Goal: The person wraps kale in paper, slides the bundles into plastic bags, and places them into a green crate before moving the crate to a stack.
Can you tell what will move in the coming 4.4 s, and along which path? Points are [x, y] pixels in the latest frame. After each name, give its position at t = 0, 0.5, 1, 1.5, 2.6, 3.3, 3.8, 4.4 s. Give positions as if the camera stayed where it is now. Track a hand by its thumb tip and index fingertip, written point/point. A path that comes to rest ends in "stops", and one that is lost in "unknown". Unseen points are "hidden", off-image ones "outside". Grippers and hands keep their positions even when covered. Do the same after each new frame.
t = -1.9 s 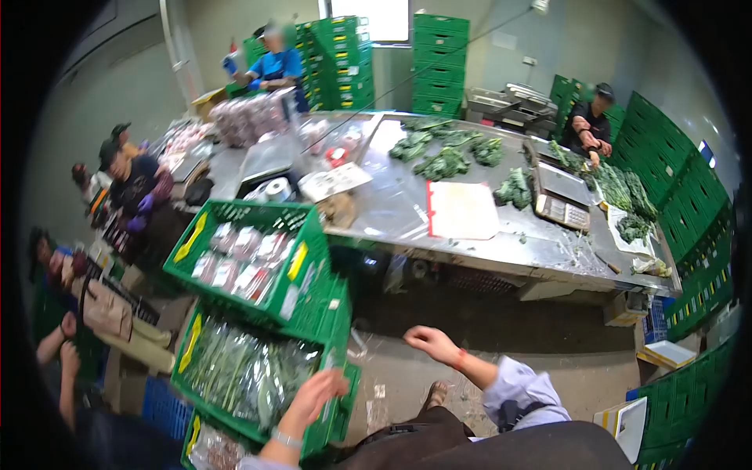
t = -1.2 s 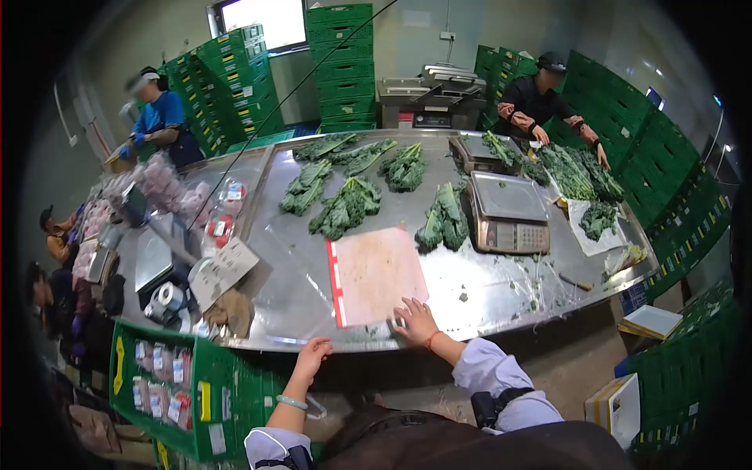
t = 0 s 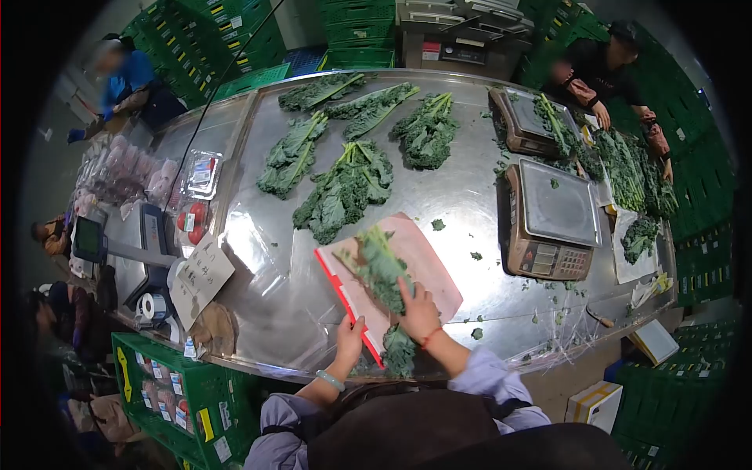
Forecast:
red and pink wrapping sheet: [394, 282] [381, 284] [373, 303] [332, 348] [346, 369] [375, 350] [317, 323] [272, 336]
kale bunch: [387, 288] [423, 333] hidden hidden hidden hidden hidden [269, 315]
clear plastic bag: hidden hidden [291, 326] [269, 327] [289, 328] [296, 321] [307, 310] [270, 332]
left hand: [362, 319]/[363, 314] [401, 303]/[397, 300] [290, 347]/[283, 340] [288, 351]/[284, 346] [301, 347]/[303, 344] [321, 339]/[323, 331] [354, 357]/[307, 342] [249, 373]/[233, 328]
right hand: [401, 318]/[405, 277] [404, 310]/[401, 292] [426, 342]/[403, 324] [380, 392]/[357, 376] [405, 400]/[378, 390] [427, 383]/[406, 371] [357, 352]/[347, 312] [269, 276]/[282, 269]

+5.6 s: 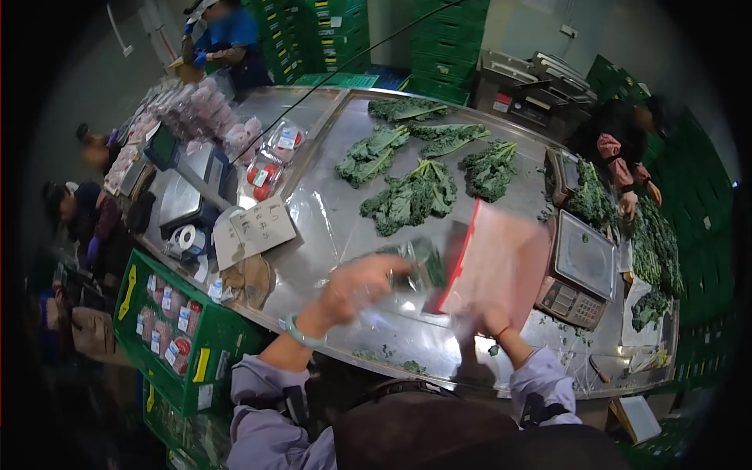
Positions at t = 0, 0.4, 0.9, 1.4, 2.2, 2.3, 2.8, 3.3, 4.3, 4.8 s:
red and pink wrapping sheet: [498, 268] [484, 296] [484, 296] [484, 296] [484, 296] [484, 296] [484, 296] [484, 296] [474, 298] [474, 304]
kale bunch: [411, 268] [380, 312] [376, 322] [371, 327] [372, 325] [375, 336] [366, 327] [171, 438] hidden hidden
clear plastic bag: [403, 274] [378, 327] [376, 337] [370, 341] [368, 335] [370, 343] [364, 332] [177, 437] hidden hidden
left hand: [386, 296]/[386, 292] [349, 378]/[346, 375] [363, 403]/[367, 409] [349, 401]/[350, 406] [348, 397]/[350, 392] [347, 382]/[351, 390] [394, 379]/[389, 358] [194, 445]/[197, 441] [341, 238]/[336, 222] [410, 198]/[402, 197]
right hand: [470, 313]/[468, 308] [417, 367]/[421, 338] [382, 420]/[381, 410] [357, 425]/[358, 418] [409, 386]/[405, 382] [415, 359]/[417, 360] [398, 348]/[398, 326] [249, 442]/[223, 435] [450, 251]/[463, 230] [412, 198]/[432, 189]

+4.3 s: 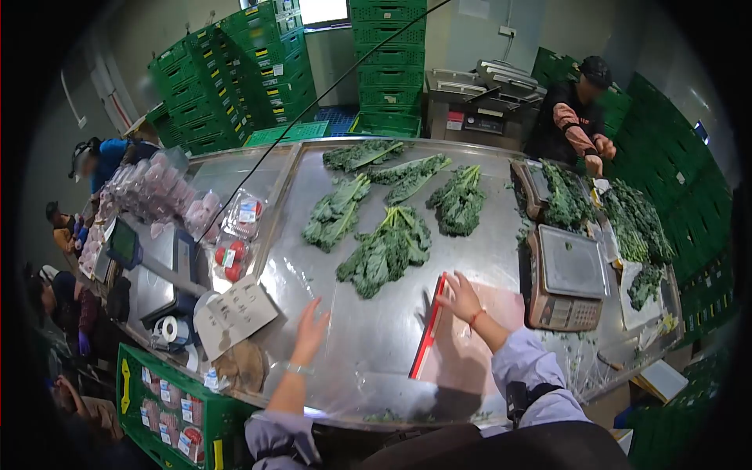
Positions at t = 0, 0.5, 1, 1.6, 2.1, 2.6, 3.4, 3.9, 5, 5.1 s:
red and pink wrapping sheet: [470, 335] [471, 338] [471, 338] [456, 331] [440, 343] [372, 403] [400, 417] [412, 374] stops
kale bunch: [385, 250] [391, 251] [469, 327] [466, 332] hidden hidden hidden hidden [411, 361] [408, 355]
clear plastic bag: hidden hidden hidden hidden [332, 371] [316, 379] [352, 378] [404, 378] [414, 396] [413, 385]
left hand: [324, 316]/[316, 299] [385, 253]/[376, 253] [456, 337]/[447, 322] [455, 334]/[452, 338] [341, 380]/[333, 364] [316, 390]/[315, 388] [344, 388]/[340, 387] [441, 419]/[436, 410] [385, 409]/[382, 358] [383, 410]/[358, 350]
right hand: [437, 301]/[445, 277] [386, 253]/[404, 237] [470, 334]/[490, 319] [479, 338]/[481, 326] [462, 383]/[456, 351] [401, 446]/[385, 417] [439, 452]/[420, 428] [440, 426]/[447, 384] [437, 386]/[436, 375] [433, 383]/[430, 376]

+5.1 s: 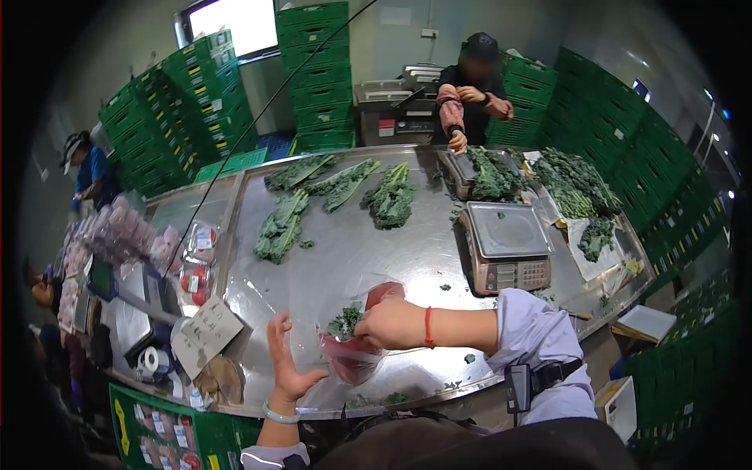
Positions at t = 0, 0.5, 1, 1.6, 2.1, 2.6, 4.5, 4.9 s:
red and pink wrapping sheet: [358, 347] [391, 360] [501, 237] [425, 315] stops
kale bunch: [345, 322] [400, 366] [400, 350] [366, 324] [362, 360] [360, 367] outside outside
clear plastic bag: [353, 345] [393, 355] [397, 343] [369, 340] [367, 375] [367, 383] outside outside
left hand: [328, 368]/[296, 315] [372, 366]/[364, 317] [388, 347]/[383, 321] [386, 378]/[387, 375] [368, 435]/[374, 437] [365, 442]/[368, 450] outside outside
right hand: [370, 341]/[368, 336] [383, 370]/[385, 356] [558, 194]/[546, 175] [426, 349]/[412, 351] [431, 413]/[426, 392] [377, 461]/[378, 456] outside [319, 444]/[308, 439]

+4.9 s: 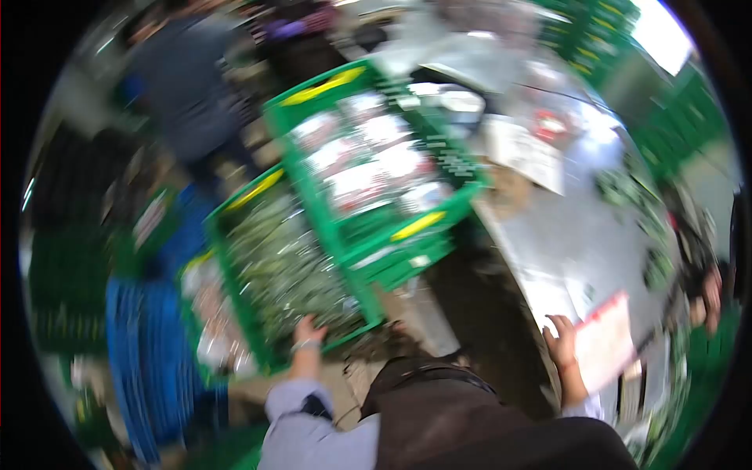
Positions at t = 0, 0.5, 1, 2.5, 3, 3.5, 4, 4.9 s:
red and pink wrapping sheet: [603, 343] [596, 309] [605, 302] [596, 300] [602, 297] [610, 310] [574, 329] [608, 314]
kale bunch: [658, 268] [658, 268] [657, 266] [593, 318] [592, 326] [614, 270] [568, 284] [585, 380]
clear plastic bag: hidden hidden hidden hidden hidden [557, 263] [578, 265] [611, 307]
left hand: [322, 325]/[315, 316] [543, 269]/[547, 258] [583, 306]/[592, 289] [593, 276]/[587, 290] [608, 312]/[598, 312] [545, 270]/[550, 257] [577, 267]/[575, 264] [592, 365]/[615, 337]
right hand: [548, 328]/[548, 317] [563, 335]/[573, 322] [666, 261]/[673, 275] [612, 340]/[615, 336] [611, 317]/[611, 313] [608, 354]/[621, 332] [581, 376]/[592, 353] [617, 341]/[623, 334]

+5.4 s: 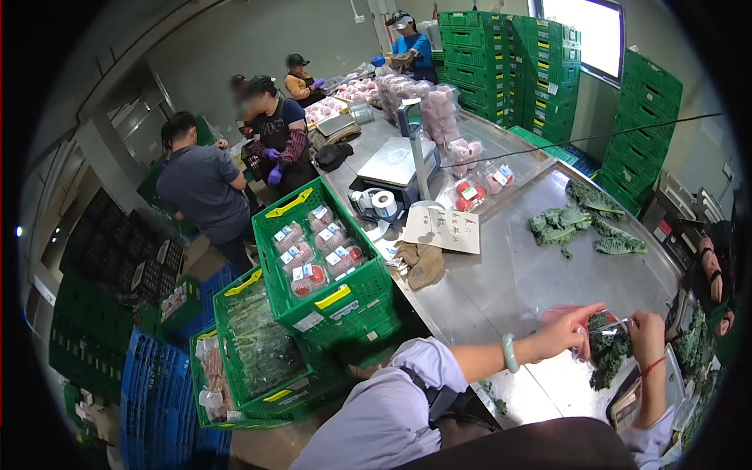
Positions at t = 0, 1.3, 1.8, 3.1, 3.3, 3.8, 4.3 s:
red and pink wrapping sheet: [570, 329] [548, 368] [671, 321] [570, 367] stops
kale bunch: [609, 349] [583, 345] [564, 375] [522, 381] [522, 381] [512, 379] [515, 378]
clear plastic bag: [587, 333] [563, 359] [561, 374] [512, 389] [511, 391] [501, 389] [512, 377]
left hand: [581, 346]/[601, 304] [559, 380]/[577, 327] [576, 367]/[586, 334] [458, 414]/[455, 419] [457, 416]/[452, 422] [443, 400]/[448, 391] [464, 405]/[467, 401]
right hand: [633, 321]/[635, 324] [575, 373]/[576, 366] [716, 296]/[717, 285] [513, 456]/[524, 447] [450, 437]/[460, 431] outside [502, 434]/[504, 431]

